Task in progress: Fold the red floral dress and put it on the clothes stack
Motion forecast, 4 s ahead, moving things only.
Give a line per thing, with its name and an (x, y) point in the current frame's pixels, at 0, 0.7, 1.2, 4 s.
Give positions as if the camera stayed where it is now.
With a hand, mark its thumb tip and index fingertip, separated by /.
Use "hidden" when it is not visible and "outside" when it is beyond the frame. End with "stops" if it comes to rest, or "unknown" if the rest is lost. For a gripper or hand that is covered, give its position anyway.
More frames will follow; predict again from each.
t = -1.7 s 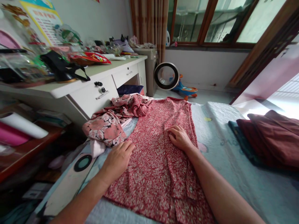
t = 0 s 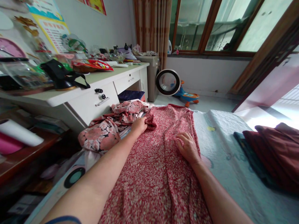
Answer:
red floral dress: (159, 159) (163, 160) (159, 162) (176, 165)
left hand: (146, 124)/(147, 118) (167, 135)/(172, 134) (131, 150)/(134, 141) (161, 212)/(168, 206)
right hand: (178, 139)/(175, 138) (177, 141)/(173, 135) (174, 143)/(172, 142) (188, 125)/(187, 121)

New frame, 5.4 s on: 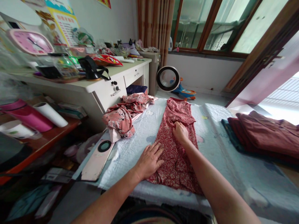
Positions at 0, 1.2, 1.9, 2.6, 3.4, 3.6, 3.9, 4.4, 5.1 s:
left hand: (163, 161)/(165, 150) (165, 166)/(166, 155) (164, 166)/(165, 155) (161, 161)/(162, 154) (166, 163)/(167, 152) (167, 164)/(167, 151) (167, 162)/(166, 149) (168, 168)/(166, 151) (159, 139)/(155, 138)
right hand: (175, 127)/(174, 126) (179, 163)/(173, 159) (177, 170)/(182, 175) (179, 166)/(180, 169) (177, 141)/(177, 144) (174, 138)/(175, 140) (177, 135)/(177, 137) (174, 140)/(172, 138) (169, 124)/(166, 125)

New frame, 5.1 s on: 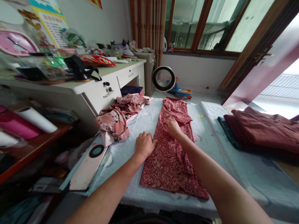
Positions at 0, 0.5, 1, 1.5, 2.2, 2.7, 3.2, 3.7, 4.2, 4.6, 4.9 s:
red floral dress: (171, 143) (170, 144) (173, 142) (173, 139) stops
left hand: (155, 140)/(151, 139) (152, 139)/(150, 137) (158, 131)/(161, 130) (159, 120)/(162, 119) stops
right hand: (165, 124)/(162, 125) (163, 124)/(159, 122) (188, 120)/(189, 115) (188, 120)/(186, 118) (183, 118)/(183, 115) (189, 113)/(192, 109) (183, 118)/(189, 112) (181, 120)/(182, 112) (204, 115)/(200, 111) (203, 115)/(200, 112) (177, 122)/(175, 119)

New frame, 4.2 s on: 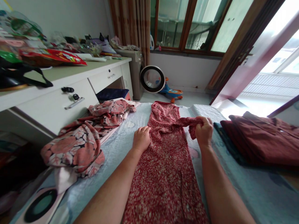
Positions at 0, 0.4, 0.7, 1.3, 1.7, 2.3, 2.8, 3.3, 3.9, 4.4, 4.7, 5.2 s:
left hand: (149, 133)/(152, 129) (148, 133)/(151, 129) (148, 133)/(151, 129) (147, 132)/(150, 128) (147, 133)/(149, 129) (151, 134)/(153, 130) (155, 136)/(157, 132) (151, 133)/(152, 129) (158, 136)/(159, 135) (159, 137)/(157, 130) (159, 136)/(157, 130) (155, 132)/(154, 128)
right hand: (200, 124)/(195, 119) (199, 124)/(196, 120) (169, 133)/(167, 129) (174, 127)/(170, 125) (173, 130)/(171, 124) (167, 133)/(164, 132) (166, 134)/(164, 134) (160, 143)/(161, 134) (163, 139)/(163, 133) (173, 133)/(172, 134) (177, 118)/(175, 120) (178, 118)/(179, 124)

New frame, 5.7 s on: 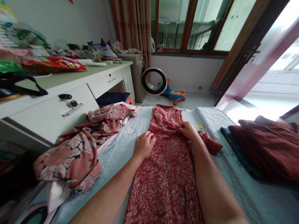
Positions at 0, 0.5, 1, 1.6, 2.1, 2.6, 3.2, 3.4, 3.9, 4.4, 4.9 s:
red floral dress: (168, 158) (167, 154) (166, 151) stops
left hand: (154, 138)/(154, 136) (150, 117)/(154, 112) unknown
right hand: (180, 129)/(180, 130) (181, 125)/(180, 125) (181, 125)/(179, 125) (180, 124)/(179, 121) (181, 126)/(179, 123) (184, 125)/(182, 125) (182, 123)/(181, 124) (182, 124)/(181, 124) (181, 123)/(180, 123) (182, 124)/(181, 124) (189, 126)/(187, 122)

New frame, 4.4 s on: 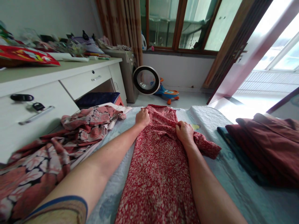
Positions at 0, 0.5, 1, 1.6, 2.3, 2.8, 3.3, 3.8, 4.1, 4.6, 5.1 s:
red floral dress: (160, 156) (160, 158) (160, 164) (160, 169) (160, 170) (161, 172) (160, 169) (159, 171) (160, 172) (160, 172) hidden
left hand: (148, 114)/(147, 112) (153, 118)/(150, 113) (160, 133)/(157, 126) stops
right hand: (177, 125)/(176, 125) (185, 127)/(182, 122) (179, 129)/(177, 126) (197, 134)/(199, 132) (218, 143)/(219, 138) (225, 151)/(222, 152) (238, 124)/(239, 122) (221, 145)/(213, 137) (235, 140)/(221, 125) (238, 134)/(237, 132) unknown

